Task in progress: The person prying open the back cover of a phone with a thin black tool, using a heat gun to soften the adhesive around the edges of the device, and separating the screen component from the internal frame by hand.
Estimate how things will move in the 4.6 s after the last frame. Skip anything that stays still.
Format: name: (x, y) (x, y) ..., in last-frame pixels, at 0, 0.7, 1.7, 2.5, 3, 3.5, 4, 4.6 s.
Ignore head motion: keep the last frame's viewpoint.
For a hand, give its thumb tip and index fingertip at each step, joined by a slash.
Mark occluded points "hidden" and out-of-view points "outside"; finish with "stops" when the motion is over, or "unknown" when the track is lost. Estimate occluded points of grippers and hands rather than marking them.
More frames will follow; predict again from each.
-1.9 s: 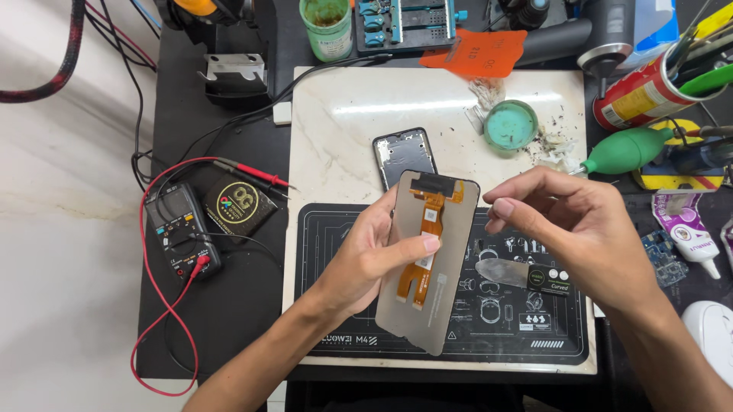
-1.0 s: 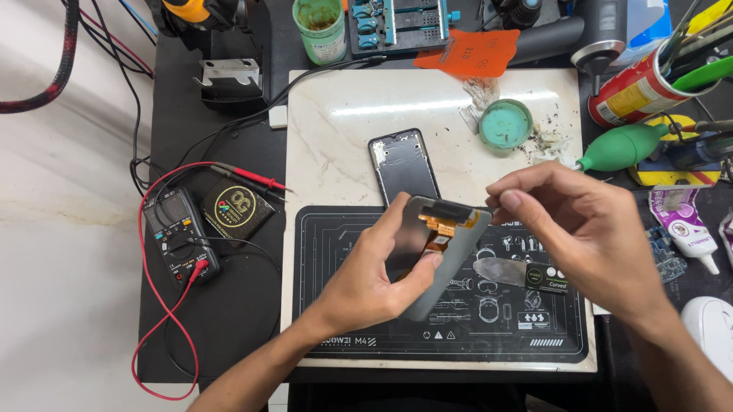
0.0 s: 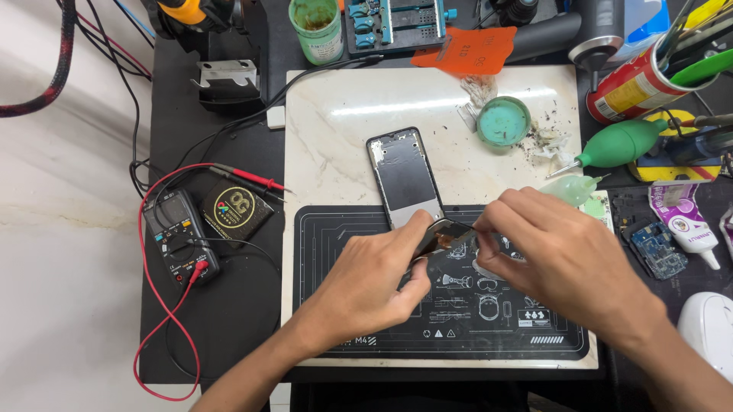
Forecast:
phone screen panel with orange flex cable: (436, 241) (435, 260) (442, 250) (447, 257) (441, 256) (436, 254) (437, 259) (447, 268)
left hand: (424, 267)/(427, 234) (442, 266)/(426, 197) (435, 271)/(434, 223) (428, 288)/(441, 237) (433, 284)/(437, 246) (436, 283)/(436, 249) (429, 285)/(436, 237) (431, 291)/(438, 248)
right hand: (480, 254)/(494, 235) (521, 226)/(541, 214) (496, 240)/(495, 218) (468, 261)/(486, 247) (460, 256)/(481, 244) (463, 250)/(485, 238) (486, 234)/(505, 227) (476, 256)/(472, 234)

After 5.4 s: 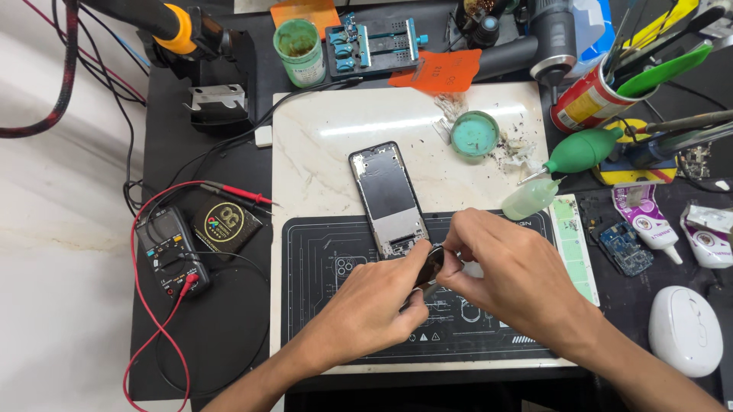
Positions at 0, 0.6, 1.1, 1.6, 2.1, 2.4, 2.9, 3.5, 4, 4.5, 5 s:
phone screen panel with orange flex cable: (428, 272) (429, 276) (435, 275) (439, 279) (437, 281) (434, 279) (434, 283) (424, 280) (422, 287) (414, 282) (416, 299)
left hand: (419, 300)/(423, 264) (425, 298)/(423, 267) (425, 303)/(427, 269) (429, 306)/(433, 256) (423, 312)/(428, 265) (420, 309)/(425, 269) (415, 310)/(419, 275) (417, 313)/(416, 284) (413, 307)/(418, 274) (392, 303)/(394, 281) (384, 314)/(396, 292)
right hand: (440, 269)/(461, 249) (441, 265)/(460, 249) (457, 258)/(472, 251) (500, 239)/(503, 242) (477, 247)/(456, 224) (466, 257)/(455, 234) (457, 273)/(450, 249) (454, 264)/(467, 250) (465, 234)/(481, 226) (444, 275)/(440, 257) (447, 308)/(432, 284)

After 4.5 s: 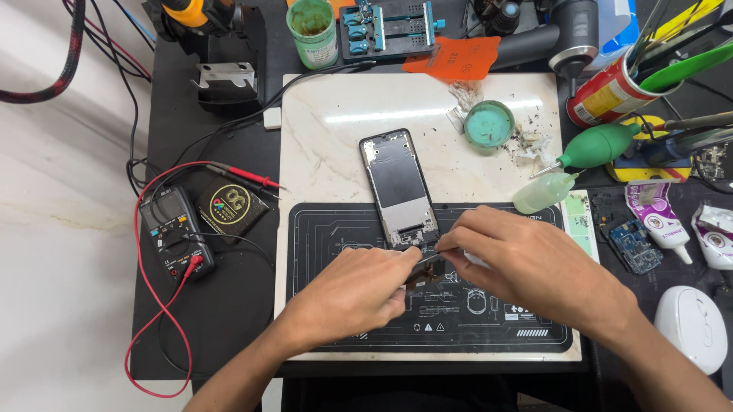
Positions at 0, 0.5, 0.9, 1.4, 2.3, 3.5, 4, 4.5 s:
phone screen panel with orange flex cable: (423, 272) (424, 290) (418, 287) (405, 290) (419, 270) (423, 258) (427, 273) (424, 270)
left hand: (399, 292)/(402, 270) (391, 303)/(403, 282) (398, 300)/(404, 277) (422, 287)/(434, 252) (433, 244)/(437, 197) (444, 246)/(432, 202) (442, 250)/(442, 209) (443, 254)/(439, 209)
right hand: (454, 267)/(451, 247) (455, 300)/(441, 274) (449, 284)/(436, 258) (486, 253)/(498, 234) (475, 219)/(464, 210) (472, 229)/(474, 224) (478, 221)/(471, 222) (479, 230)/(475, 229)

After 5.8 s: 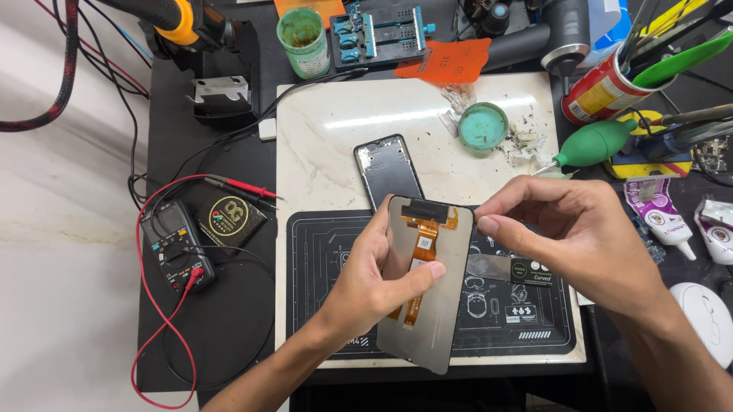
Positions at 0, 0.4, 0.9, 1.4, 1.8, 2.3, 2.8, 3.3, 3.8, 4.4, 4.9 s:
phone screen panel with orange flex cable: (425, 282) (417, 261) (424, 250) (433, 262) (434, 262) (431, 263) (434, 266) (427, 250) (411, 234) (405, 258) (408, 261)
left hand: (438, 270)/(437, 212) (439, 258)/(421, 219) (444, 267)/(417, 232) (444, 279)/(422, 249) (446, 280)/(423, 246) (434, 289)/(427, 240) (431, 290)/(426, 252) (422, 272)/(422, 233) (410, 255)/(406, 213) (424, 243)/(398, 184) (423, 247)/(421, 188)
right hand: (491, 227)/(481, 220) (484, 230)/(484, 212) (479, 232)/(480, 213) (491, 242)/(489, 225) (491, 237)/(496, 225) (522, 231)/(529, 209) (501, 270)/(495, 241) (485, 247)/(482, 230) (449, 236)/(463, 219) (451, 208)/(468, 202) (461, 210)/(473, 201)

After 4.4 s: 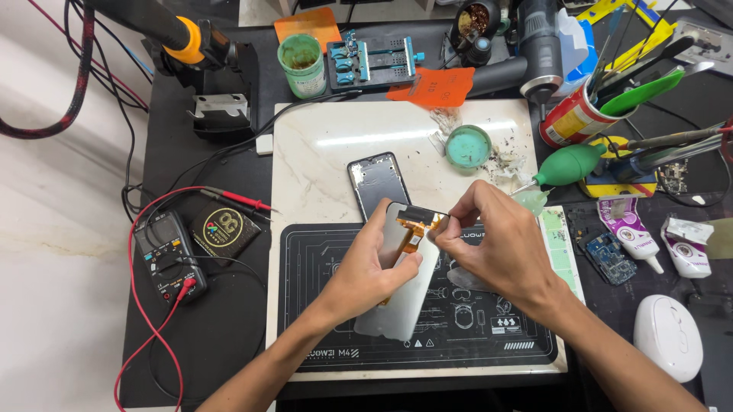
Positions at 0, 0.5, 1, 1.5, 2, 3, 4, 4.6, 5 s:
phone screen panel with orange flex cable: (402, 270) (405, 273) (412, 278) (422, 276) (499, 299) (536, 287) (532, 277) (542, 279) (541, 276)
left hand: (420, 256)/(395, 199) (420, 259)/(417, 203) (426, 269)/(429, 214) (440, 265)/(443, 215) (523, 286)/(533, 239) (556, 264)/(559, 226) (552, 255)/(559, 215) (560, 272)/(570, 216) (563, 272)/(573, 207)
right hand: (446, 222)/(461, 216) (455, 224)/(466, 215) (472, 216)/(475, 221) (500, 229)/(511, 258) (633, 314)/(630, 294) (593, 278)/(612, 245) (597, 266)/(581, 255) (602, 273)/(591, 266) (603, 272)/(595, 270)

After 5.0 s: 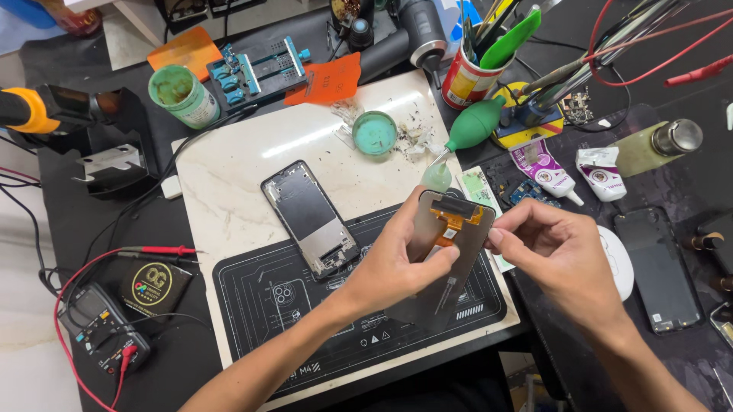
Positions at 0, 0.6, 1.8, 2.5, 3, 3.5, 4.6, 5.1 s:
phone screen panel with orange flex cable: (442, 259) (437, 271) (445, 264) (441, 281) (443, 289) (448, 267) (445, 273) (439, 273)
left hand: (453, 253)/(452, 184) (455, 256)/(457, 199) (460, 260)/(445, 224) (454, 258)/(455, 207) (452, 265)/(461, 215) (459, 266)/(454, 210) (455, 266)/(449, 222) (451, 256)/(449, 202)
right hand: (496, 237)/(491, 236) (496, 240)/(488, 236) (479, 244)/(496, 238) (516, 222)/(520, 252) (503, 249)/(493, 238) (499, 242)/(497, 247) (496, 246)/(495, 246) (491, 241)/(480, 231)

